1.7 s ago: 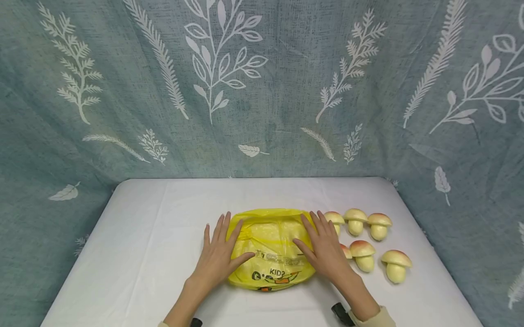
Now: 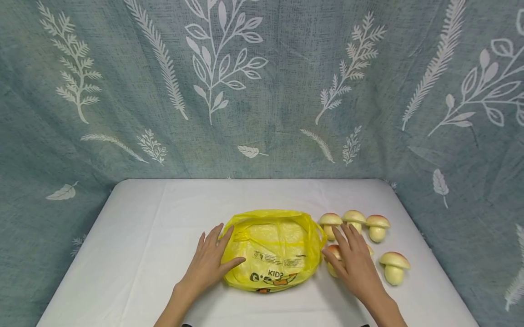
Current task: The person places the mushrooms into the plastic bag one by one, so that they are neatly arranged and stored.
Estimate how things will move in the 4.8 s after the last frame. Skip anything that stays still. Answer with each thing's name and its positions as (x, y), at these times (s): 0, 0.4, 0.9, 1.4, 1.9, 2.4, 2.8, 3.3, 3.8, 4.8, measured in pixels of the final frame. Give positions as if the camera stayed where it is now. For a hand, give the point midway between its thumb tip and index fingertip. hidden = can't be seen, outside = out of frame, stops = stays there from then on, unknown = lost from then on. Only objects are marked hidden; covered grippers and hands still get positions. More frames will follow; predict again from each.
right hand: (331, 236) (337, 240) (341, 244) (347, 250) (349, 254) (349, 259) (349, 259) (347, 261) (346, 258) (342, 256)

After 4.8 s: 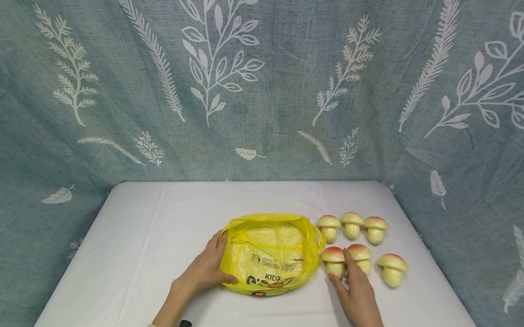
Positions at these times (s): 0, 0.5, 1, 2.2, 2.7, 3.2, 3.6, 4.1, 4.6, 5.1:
cream mushroom with red-tipped cap: (334, 262) (334, 262) (335, 261) (318, 243) (298, 240) (275, 238) (261, 236) (250, 236) (244, 235) (242, 233)
right hand: (341, 258) (340, 257) (341, 256) (323, 242) (304, 239) (283, 236) (269, 234) (258, 233) (252, 231) (250, 230)

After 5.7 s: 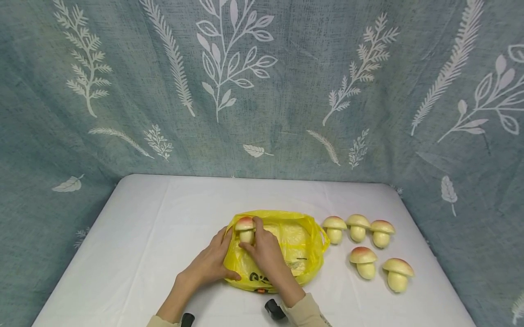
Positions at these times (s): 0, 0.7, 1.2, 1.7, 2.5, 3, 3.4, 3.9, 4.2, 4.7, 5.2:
right hand: (253, 228) (256, 227) (270, 226) (287, 225) (316, 234) (340, 241) (357, 245) (367, 253) (369, 257) stops

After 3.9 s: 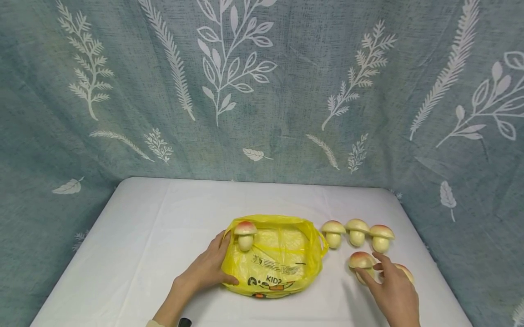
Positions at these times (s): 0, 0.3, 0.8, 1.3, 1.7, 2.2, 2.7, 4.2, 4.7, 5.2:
cream mushroom with red-tipped cap: (363, 267) (363, 267) (364, 267) (363, 267) (363, 266) (361, 265) (356, 260) (307, 243) (284, 236) (274, 235)
right hand: (367, 257) (368, 261) (368, 262) (368, 262) (368, 262) (366, 260) (362, 255) (312, 240) (290, 233) (281, 231)

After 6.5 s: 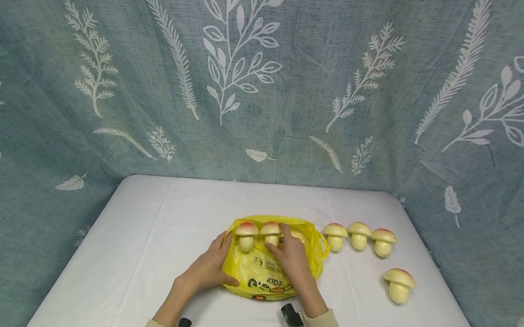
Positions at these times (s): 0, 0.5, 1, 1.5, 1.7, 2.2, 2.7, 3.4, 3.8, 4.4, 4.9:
right hand: (278, 232) (278, 231) (279, 232) (282, 232) (286, 232) (307, 237) (340, 248) (382, 272) (405, 283) (408, 292) (403, 287)

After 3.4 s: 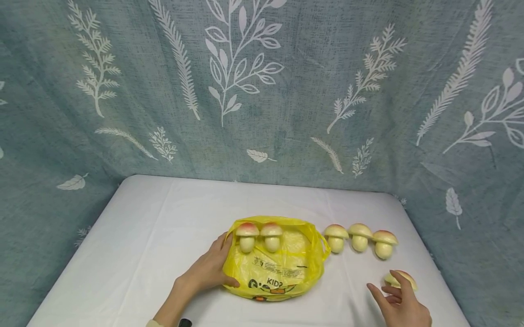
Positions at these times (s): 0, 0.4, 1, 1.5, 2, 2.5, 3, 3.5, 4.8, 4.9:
cream mushroom with red-tipped cap: (400, 285) (400, 285) (400, 285) (400, 285) (401, 286) (401, 285) (398, 285) (392, 280) (361, 260) (357, 258)
right hand: (383, 274) (406, 284) (409, 293) (404, 289) (408, 286) (409, 287) (408, 287) (401, 278) (370, 259) (366, 257)

